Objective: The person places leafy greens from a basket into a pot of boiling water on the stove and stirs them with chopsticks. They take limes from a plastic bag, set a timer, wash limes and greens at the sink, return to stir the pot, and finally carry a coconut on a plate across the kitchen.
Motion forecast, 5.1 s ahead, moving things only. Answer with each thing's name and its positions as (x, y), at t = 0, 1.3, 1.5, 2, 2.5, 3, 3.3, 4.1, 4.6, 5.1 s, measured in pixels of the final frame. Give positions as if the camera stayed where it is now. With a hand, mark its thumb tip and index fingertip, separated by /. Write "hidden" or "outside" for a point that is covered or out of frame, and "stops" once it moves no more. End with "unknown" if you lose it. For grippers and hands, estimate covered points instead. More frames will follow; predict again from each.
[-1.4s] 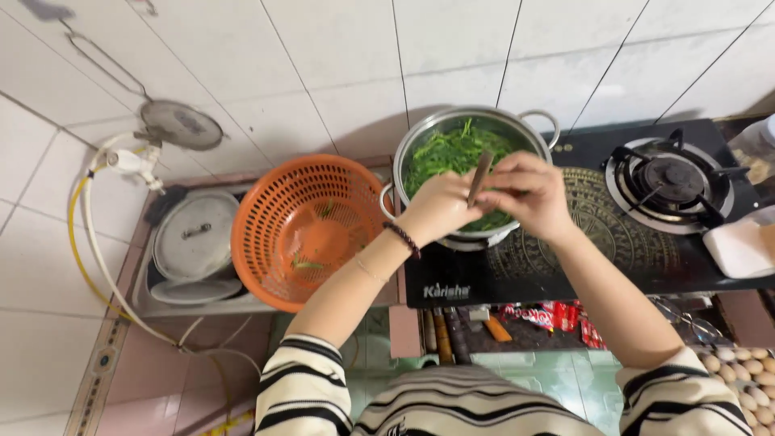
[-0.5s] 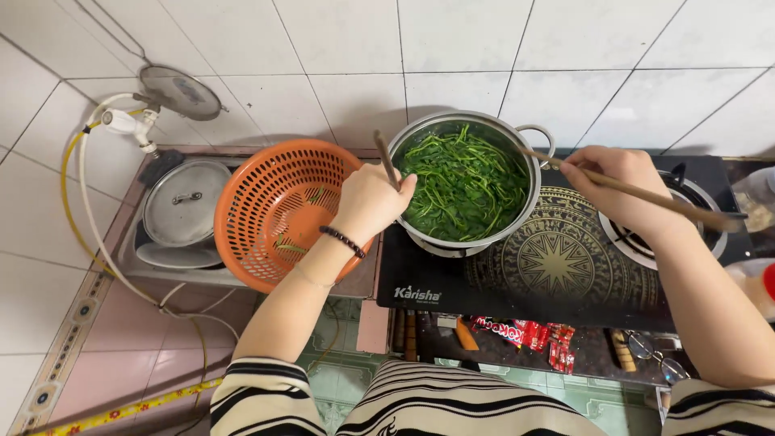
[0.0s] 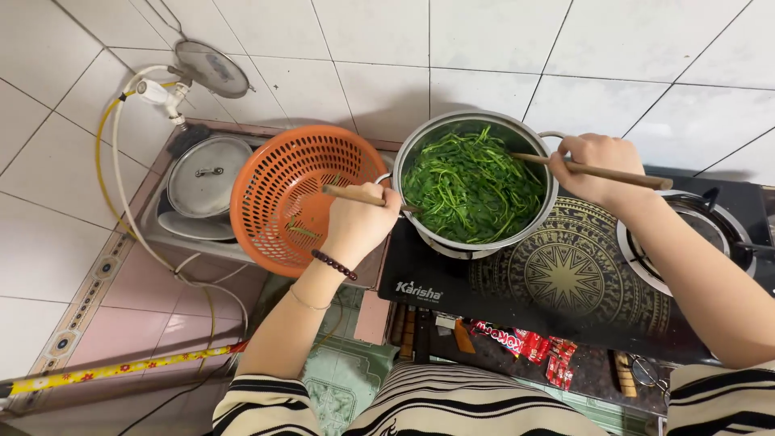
long wooden chopstick: (369, 199) (368, 252) (387, 253) (388, 277) (412, 292) (380, 249) (447, 244) (389, 224) (428, 244) (410, 260)
long wooden chopstick: (590, 171) (552, 271) (538, 278) (586, 354) (558, 280) (589, 292) (586, 292) (600, 310) (573, 307) (581, 281)
bunch of leafy greens: (470, 185) (458, 182) (468, 177) (482, 195) (483, 198) (481, 195) (488, 196) (471, 184) (475, 187) (466, 186)
left hand: (390, 188)/(379, 210) (379, 230)/(398, 240) (405, 230)/(422, 241) (436, 250)/(430, 265) (436, 260)/(431, 268) (422, 217)/(410, 234) (468, 214)/(451, 230) (416, 194)/(403, 213) (448, 233)/(430, 251) (422, 233)/(410, 249)
right hand: (552, 155)/(570, 166) (513, 235)/(522, 248) (498, 239)/(504, 255) (524, 293)/(526, 298) (527, 242)/(538, 257) (568, 250)/(581, 268) (566, 250)/(579, 269) (569, 263)/(577, 281) (546, 263)/(558, 284) (546, 243)/(558, 261)

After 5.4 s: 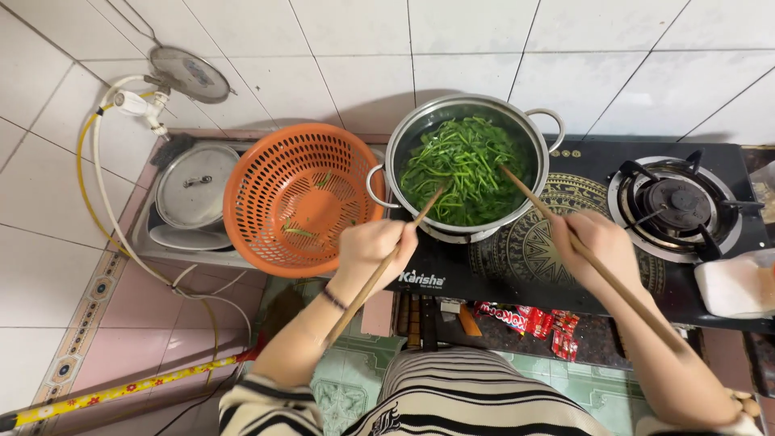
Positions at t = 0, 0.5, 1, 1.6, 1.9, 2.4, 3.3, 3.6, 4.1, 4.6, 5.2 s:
long wooden chopstick: (385, 265) (509, 292) (529, 265) (521, 252) (541, 264) (549, 264) stops
long wooden chopstick: (590, 257) (587, 323) (536, 268) (527, 254) (547, 266) (556, 266) stops
bunch of leafy greens: (464, 170) (460, 189) stops
red-lidded jar of white powder: (741, 286) (741, 286) (741, 286) (741, 286) (741, 286) (741, 286) (741, 286) (741, 286) (741, 286) (758, 300) outside
left hand: (414, 227)/(403, 244) (532, 316)/(556, 286) (542, 271)/(562, 255) (560, 285)/(562, 275) (600, 286)/(602, 271) outside outside outside outside outside outside
right hand: (554, 223)/(562, 234) (585, 306)/(595, 299) (559, 279)/(569, 263) outside outside outside outside outside outside outside outside

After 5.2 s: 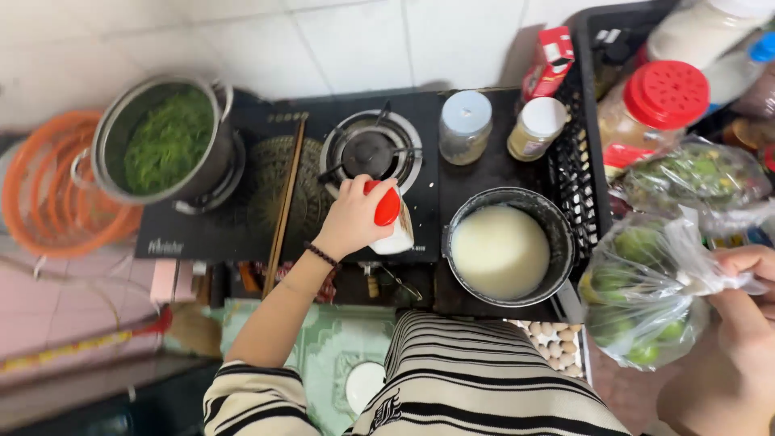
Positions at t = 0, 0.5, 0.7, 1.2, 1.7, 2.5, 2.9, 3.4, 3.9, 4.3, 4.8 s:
red-lidded jar of white powder: (389, 218) (462, 156) stops
clear plastic bag of limes: (642, 291) (596, 359) (573, 358) (403, 279) (306, 223) (309, 226) (310, 226) (320, 231) (318, 224) (309, 225) (304, 226)
left hand: (390, 229)/(393, 182) (451, 173)/(491, 146) (445, 174)/(489, 160) (335, 285)/(343, 245) (295, 251)/(291, 221) (285, 224)/(289, 215) (288, 212)/(289, 206) (301, 224)/(301, 213) (290, 210)/(287, 209) (287, 219)/(291, 212) (277, 225)/(267, 204)
right hand: (707, 290)/(713, 281) (651, 373)/(656, 365) (630, 368)/(629, 367) (418, 261)/(411, 253) (302, 224)/(299, 198) (304, 198)/(306, 193) (304, 227)/(310, 215) (335, 230)/(320, 225) (326, 219)/(331, 218) (318, 232)/(310, 213) (330, 205)/(333, 196)

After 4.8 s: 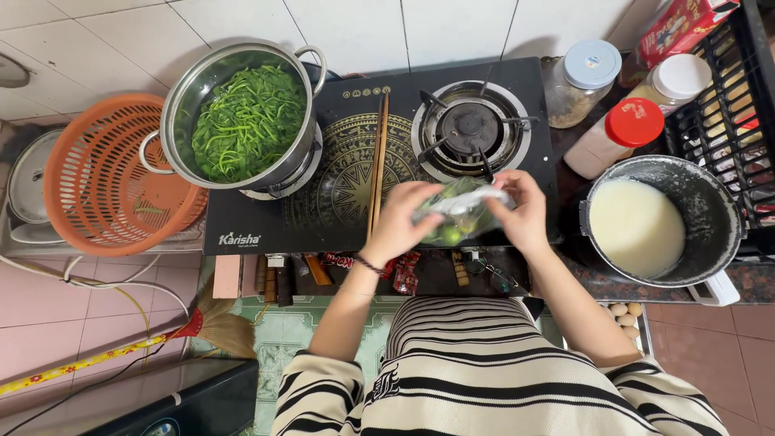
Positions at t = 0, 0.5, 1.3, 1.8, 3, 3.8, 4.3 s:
clear plastic bag of limes: (458, 213) (452, 209) (467, 208) (472, 211) (474, 210) (485, 210) (490, 224)
left hand: (442, 212)/(440, 189) (423, 224)/(420, 213) (475, 262)/(453, 240) (485, 236)/(470, 242) (415, 185)/(414, 160) (463, 225)/(467, 214) (501, 240)/(515, 233)
right hand: (492, 188)/(497, 178) (473, 222)/(490, 176) (515, 224)/(495, 202) (503, 217)/(504, 178) (505, 222)/(520, 179) (550, 207)/(555, 206) (462, 247)/(462, 229)

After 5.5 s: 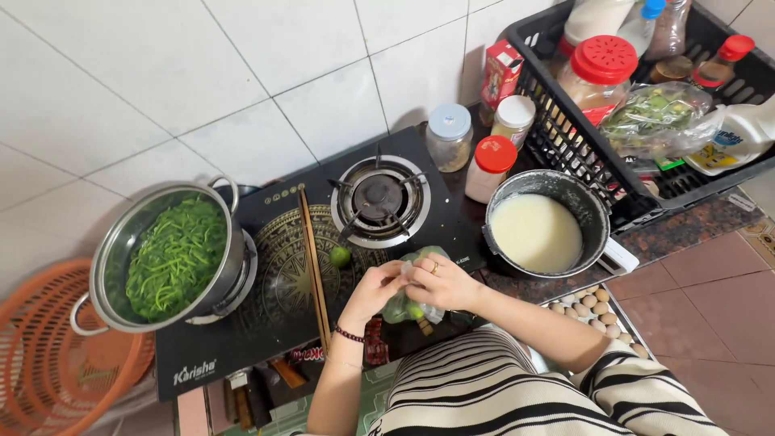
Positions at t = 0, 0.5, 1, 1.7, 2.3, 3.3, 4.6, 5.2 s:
clear plastic bag of limes: (415, 291) (403, 277) (419, 266) (643, 177) (639, 178) (639, 178) hidden hidden
single green lime: (340, 257) (340, 257) (340, 257) (340, 257) (340, 257) (340, 257) (339, 245) (356, 362)
small white digital timer: (619, 257) (619, 257) (619, 257) (619, 257) (593, 270) (633, 39) hidden hidden
left hand: (410, 276)/(414, 279) (369, 236)/(367, 235) (377, 289)/(364, 262) (372, 289)/(375, 278) (383, 288)/(388, 282) (385, 306)/(388, 300) (349, 250)/(331, 239) (373, 362)/(346, 350)
right hand: (416, 292)/(412, 286) (416, 320)/(411, 314) (439, 243)/(447, 243) (670, 181)/(680, 172) (592, 283)/(601, 262) (648, 53)/(651, 24) unknown

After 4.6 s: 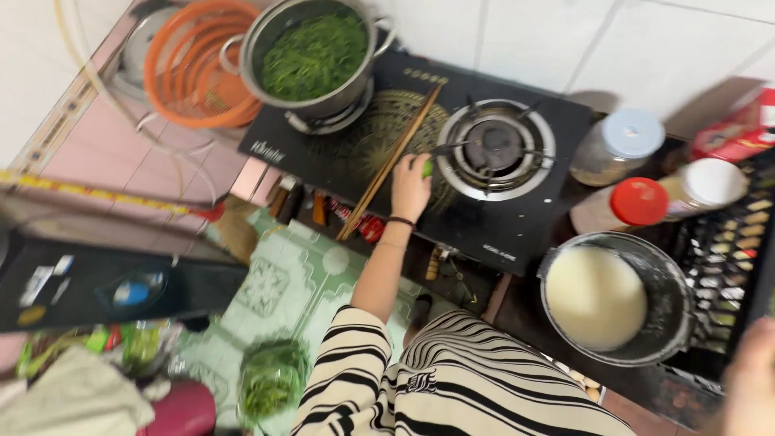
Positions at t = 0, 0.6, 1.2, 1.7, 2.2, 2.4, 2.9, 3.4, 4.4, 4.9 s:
long wooden chopstick: (389, 161) (389, 161) (389, 161) (389, 161) (389, 161) (389, 161) (442, 210) (252, 20) (165, 79) (164, 69)
long wooden chopstick: (394, 163) (394, 163) (394, 163) (394, 163) (394, 163) (394, 163) (437, 209) (246, 16) (165, 78) (165, 68)
single green lime: (425, 168) (321, 255) (215, 212) (155, 146) (179, 145) (221, 176) (325, 253) (150, 137) (114, 76) (125, 78)
left hand: (429, 180)/(425, 158) (362, 269)/(354, 242) (199, 221)/(189, 204) (98, 128)/(100, 122) (131, 70)/(137, 69) (153, 63)/(161, 63) (205, 111)/(212, 113) (185, 109)/(199, 118) (146, 109)/(150, 107) (143, 100)/(147, 103)

